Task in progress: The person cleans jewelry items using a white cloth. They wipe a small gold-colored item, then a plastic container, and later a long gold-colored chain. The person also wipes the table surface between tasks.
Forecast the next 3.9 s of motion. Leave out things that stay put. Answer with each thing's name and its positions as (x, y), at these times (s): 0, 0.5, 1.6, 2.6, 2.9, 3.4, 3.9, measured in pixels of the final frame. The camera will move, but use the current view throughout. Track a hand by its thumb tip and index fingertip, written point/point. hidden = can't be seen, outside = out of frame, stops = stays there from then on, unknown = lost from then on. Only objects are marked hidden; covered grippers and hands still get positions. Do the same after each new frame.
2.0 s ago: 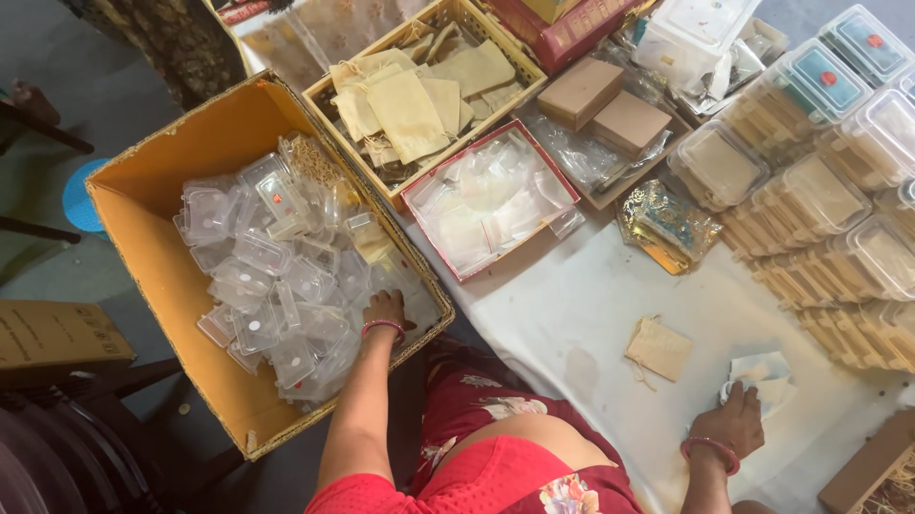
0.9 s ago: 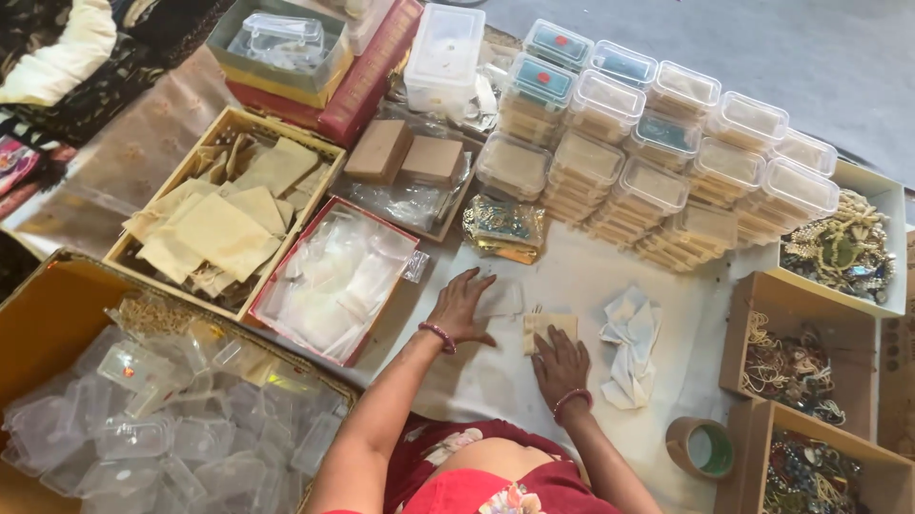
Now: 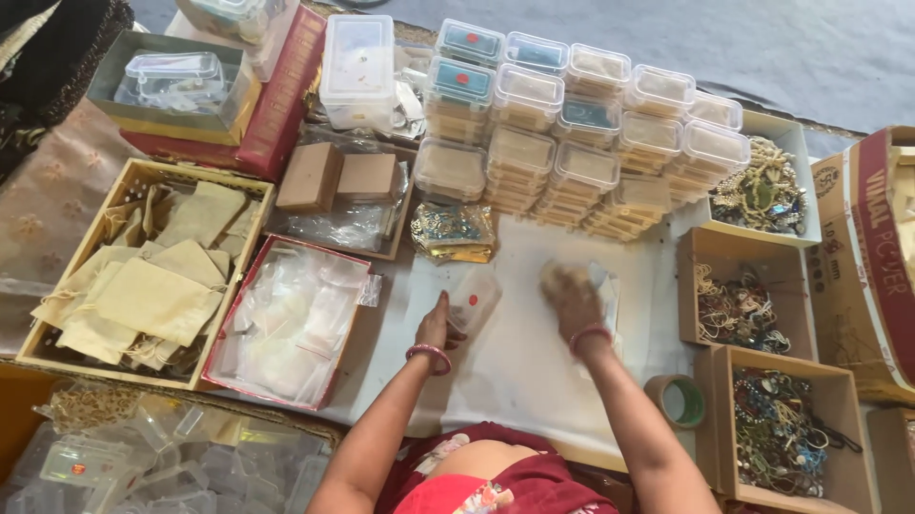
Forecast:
white cloth: (605, 303) (598, 330) (495, 307) (500, 287) (506, 314) (493, 280) (490, 285)
small beige fabric pouch: (563, 280) (581, 274) stops
clear hinged plastic container with red sticker: (470, 300) (479, 308) (483, 315) (483, 306) (484, 311) hidden hidden
left hand: (450, 295)/(454, 305) (472, 326)/(446, 295) (485, 340)/(467, 283) (493, 353)/(467, 278) (490, 350)/(470, 278) (491, 355)/(462, 277) (478, 336)/(463, 278)
right hand: (565, 305)/(544, 283) (571, 370)/(575, 353) (485, 355)/(482, 334) (480, 314)/(490, 302) (484, 355)/(500, 333) (473, 317)/(478, 294) (478, 328)/(479, 295)

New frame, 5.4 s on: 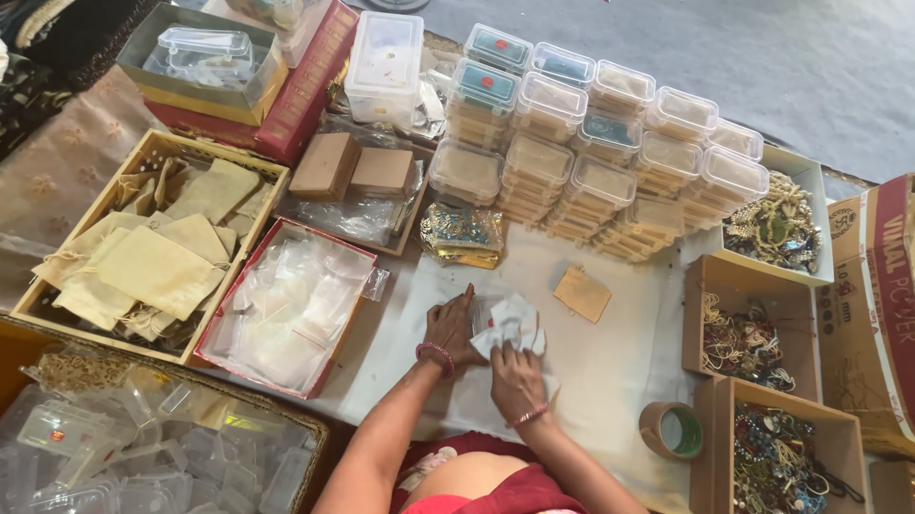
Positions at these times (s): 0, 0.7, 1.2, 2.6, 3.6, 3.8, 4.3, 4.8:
white cloth: (510, 327) (499, 312) (496, 296) (493, 314) (505, 300) (496, 312) (517, 300) (521, 294)
left hand: (489, 364)/(466, 283) (482, 360)/(467, 286) (483, 349)/(465, 286) (472, 345)/(464, 285) (490, 363)/(462, 288) (490, 357)/(461, 286) (487, 348)/(468, 289) (482, 347)/(467, 288)
right hand: (501, 367)/(497, 349) (471, 366)/(477, 328) (474, 340)/(477, 310) (470, 366)/(474, 338) (515, 342)/(499, 322) (505, 351)/(483, 336) (517, 327)/(508, 315) (527, 334)/(514, 307)

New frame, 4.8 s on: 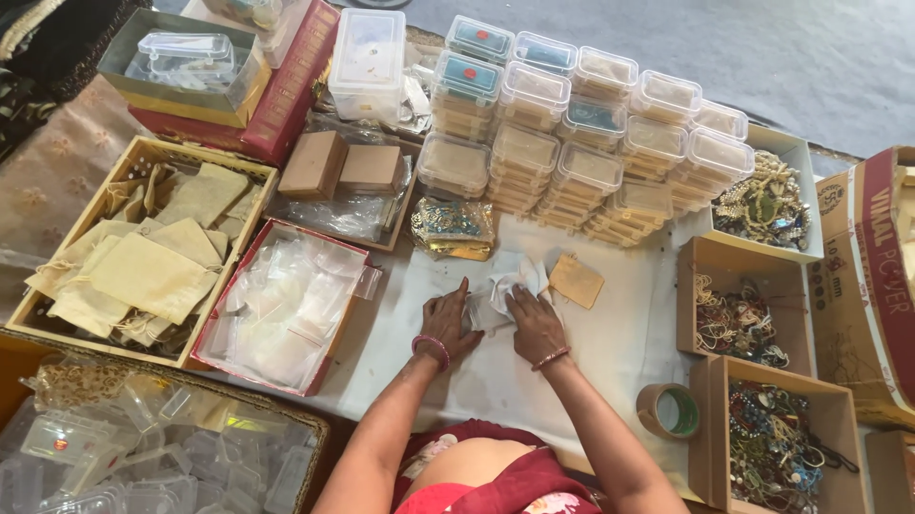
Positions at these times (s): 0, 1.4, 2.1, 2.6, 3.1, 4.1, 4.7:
white cloth: (516, 281) (509, 264) (504, 288) (529, 270) (501, 289) (501, 310) (502, 329)
clear hinged plastic container with red sticker: (485, 310) (479, 306) (507, 328) (494, 306) (501, 297) stops
left hand: (480, 336)/(462, 277) (495, 351)/(479, 298) (487, 358)/(484, 305) (491, 356)/(478, 303) (491, 359)/(474, 301) (489, 355)/(479, 299) (485, 353)/(483, 297)
right hand: (523, 320)/(510, 294) (491, 292)/(494, 276) (509, 307)/(508, 300) (502, 303)/(508, 290) (489, 314)/(489, 292) (491, 342)/(488, 328) (486, 329)/(496, 326)

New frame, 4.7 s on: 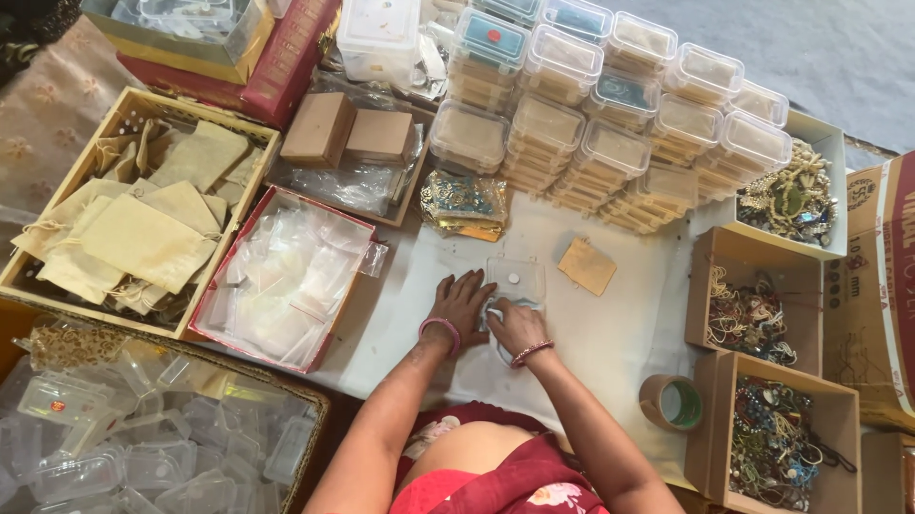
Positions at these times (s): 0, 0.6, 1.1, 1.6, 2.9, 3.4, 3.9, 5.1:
white cloth: (509, 317) (501, 319) (501, 310) (518, 317) (506, 309) (518, 312) (503, 314) (514, 338)
right hand: (492, 316)/(503, 313) (501, 340)/(497, 322) (489, 325)/(492, 316) (506, 320)/(518, 310) (492, 320)/(494, 310) (529, 313)/(521, 306) (502, 321)/(490, 313) (508, 317)/(502, 308)

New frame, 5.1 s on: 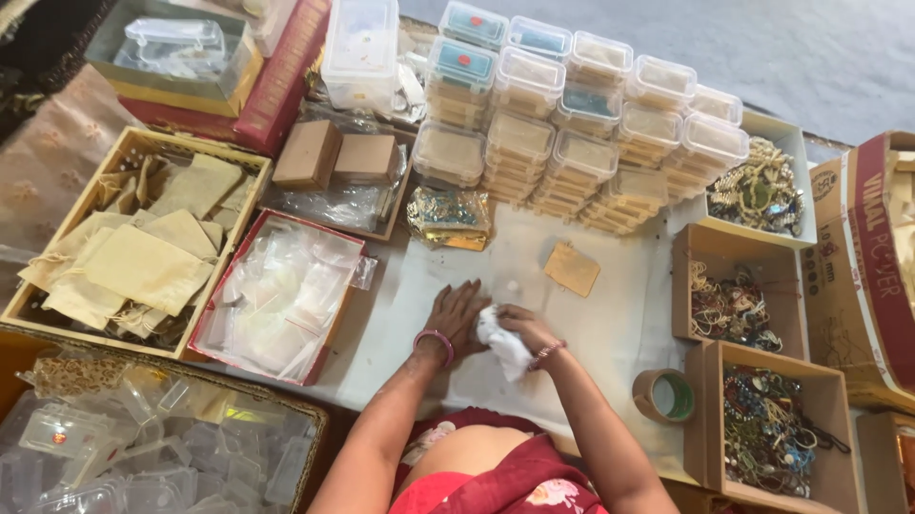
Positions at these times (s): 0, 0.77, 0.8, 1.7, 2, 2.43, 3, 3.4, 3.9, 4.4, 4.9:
white cloth: (503, 343) (491, 288) (490, 288) (489, 297) (508, 287) (502, 290) (494, 293) (490, 303) (516, 317) (524, 312) (498, 302)
clear hinged plastic container with red sticker: (509, 296) (471, 285) (470, 285) (458, 302) (475, 287) (462, 297) (459, 296) (466, 300) (484, 298) (486, 292) (477, 302)
left hand: (486, 348)/(484, 291) (445, 283)/(464, 292) (446, 283)/(465, 291) (444, 285)/(471, 289) (454, 288)/(474, 294) (433, 284)/(454, 297) (435, 282)/(458, 297) (458, 295)/(466, 292) (462, 294)/(470, 297) stops
right hand: (496, 322)/(491, 315) (501, 278)/(500, 268) (495, 277)/(493, 266) (449, 347)/(462, 299) (470, 305)/(485, 267) (460, 322)/(468, 282) (459, 324)/(467, 284) (460, 351)/(475, 304) (500, 338)/(505, 322) (513, 324)/(513, 304) (498, 313)/(497, 289)

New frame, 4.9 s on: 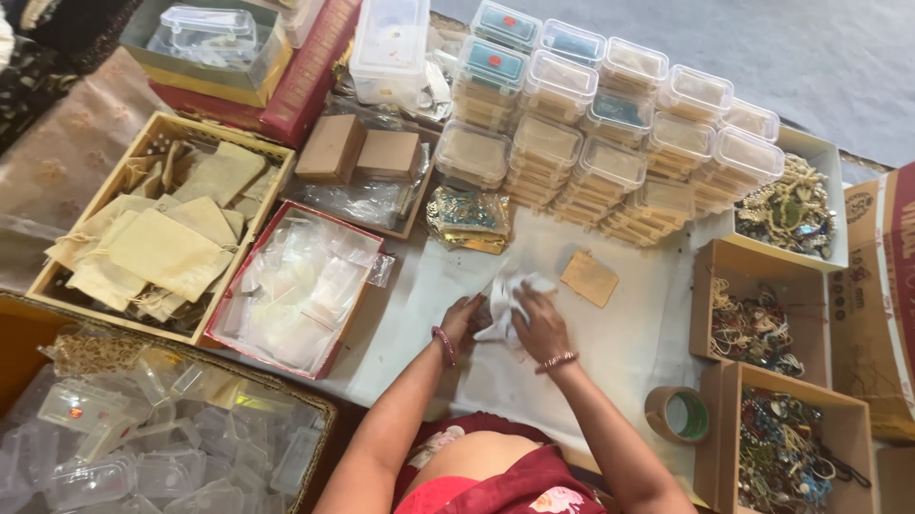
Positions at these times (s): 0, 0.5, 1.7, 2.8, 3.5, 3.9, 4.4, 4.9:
white cloth: (510, 304) (511, 277) (498, 305) (503, 388) (502, 301) (517, 311) (568, 317) (639, 319)
clear hinged plastic container with red sticker: (489, 303) (473, 310) hidden (513, 307) (471, 290) (484, 294) (492, 303) (493, 302)
left hand: (480, 294)/(485, 299) (442, 286)/(464, 299) (445, 278)/(466, 296) (479, 284)/(484, 293) (470, 342)/(466, 305) (481, 341)/(467, 318) (487, 347)/(467, 313) (472, 326)/(460, 301)
right hand: (510, 315)/(510, 291) (472, 303)/(475, 272) (471, 350)/(467, 309) (528, 389)/(506, 374) (474, 333)/(470, 319) (486, 315)/(498, 319) (582, 296)/(582, 292) (548, 291)/(568, 271)

